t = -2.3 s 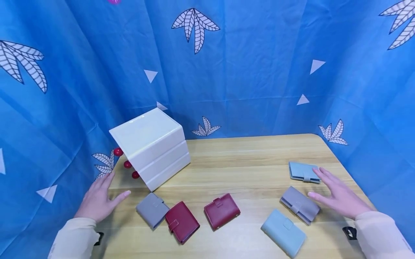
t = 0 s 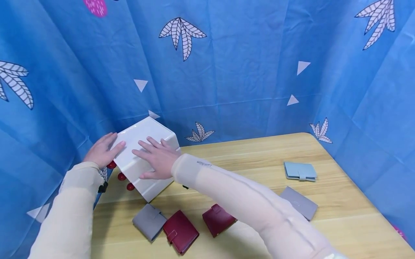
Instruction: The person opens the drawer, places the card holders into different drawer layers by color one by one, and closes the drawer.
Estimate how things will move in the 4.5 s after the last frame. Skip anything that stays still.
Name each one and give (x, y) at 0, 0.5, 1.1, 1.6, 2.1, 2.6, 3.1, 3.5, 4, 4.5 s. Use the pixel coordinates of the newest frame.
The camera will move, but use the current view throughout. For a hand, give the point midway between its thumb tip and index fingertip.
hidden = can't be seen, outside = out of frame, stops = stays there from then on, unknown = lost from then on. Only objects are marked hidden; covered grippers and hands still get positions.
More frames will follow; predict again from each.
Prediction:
white three-drawer cabinet: (148, 158) (147, 157) (147, 157) (148, 156) (156, 156) (167, 154) (178, 153) (186, 152) (194, 150) (199, 151)
white drawer with red knob: (115, 161) (115, 161) (116, 162) (119, 161) (129, 161) (143, 160) (158, 160) (169, 159) (179, 158) (190, 160)

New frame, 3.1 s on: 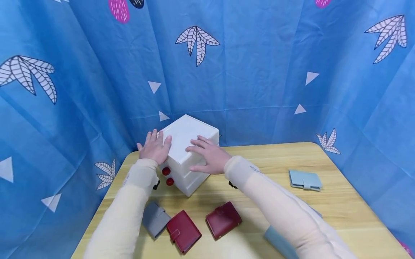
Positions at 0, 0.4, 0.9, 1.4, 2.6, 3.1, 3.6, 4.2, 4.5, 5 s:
white three-drawer cabinet: (187, 154) (195, 154) (202, 153) (207, 153) (214, 150) (215, 150) (215, 150) (214, 145) stops
white drawer with red knob: (167, 160) (179, 160) (188, 159) (199, 161) (215, 159) (214, 158) (214, 158) (216, 152) stops
right hand: (185, 159) (196, 157) (206, 154) (215, 147) (221, 134) (227, 143) (226, 142) (221, 135) unknown

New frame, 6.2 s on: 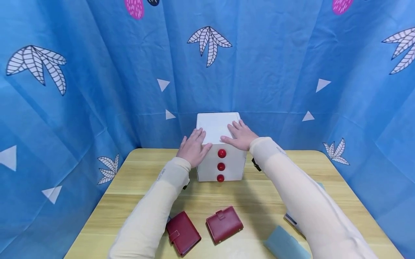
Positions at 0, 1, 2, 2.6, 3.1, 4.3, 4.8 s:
left hand: (206, 138) (205, 139) (219, 160) (221, 155) (222, 153) (222, 156) (222, 160)

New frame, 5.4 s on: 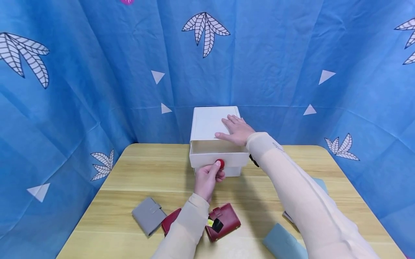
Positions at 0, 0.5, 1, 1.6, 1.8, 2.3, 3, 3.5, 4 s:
white drawer with red knob: (219, 154) (219, 156) (220, 159) (220, 162) stops
left hand: (220, 166) (220, 173) (221, 179) (221, 185) (221, 185) (221, 185) (222, 187) (222, 188) (215, 189)

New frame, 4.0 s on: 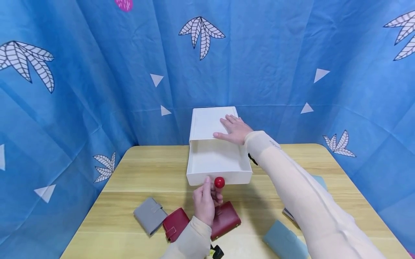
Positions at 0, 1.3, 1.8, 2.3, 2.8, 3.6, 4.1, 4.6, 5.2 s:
dark red card holder: (178, 227) (178, 227) (184, 228) (184, 225) (184, 218) (183, 212) (184, 210) (185, 209) (188, 206)
gray card holder: (150, 216) (150, 216) (150, 216) (149, 211) (147, 210) stops
left hand: (213, 185) (186, 215) (185, 228) (185, 223) (185, 214) (185, 208) (180, 203) (182, 206) (187, 204)

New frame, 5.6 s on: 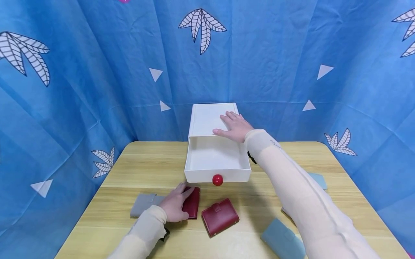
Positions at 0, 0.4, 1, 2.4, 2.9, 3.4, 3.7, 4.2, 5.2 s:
dark red card holder: (188, 203) (188, 203) (188, 203) (188, 203) (187, 203) (187, 203) (186, 202) (179, 196) (157, 171)
left hand: (187, 201) (186, 195) (189, 198) (188, 197) (187, 199) (187, 199) (186, 198) (179, 191) (156, 165)

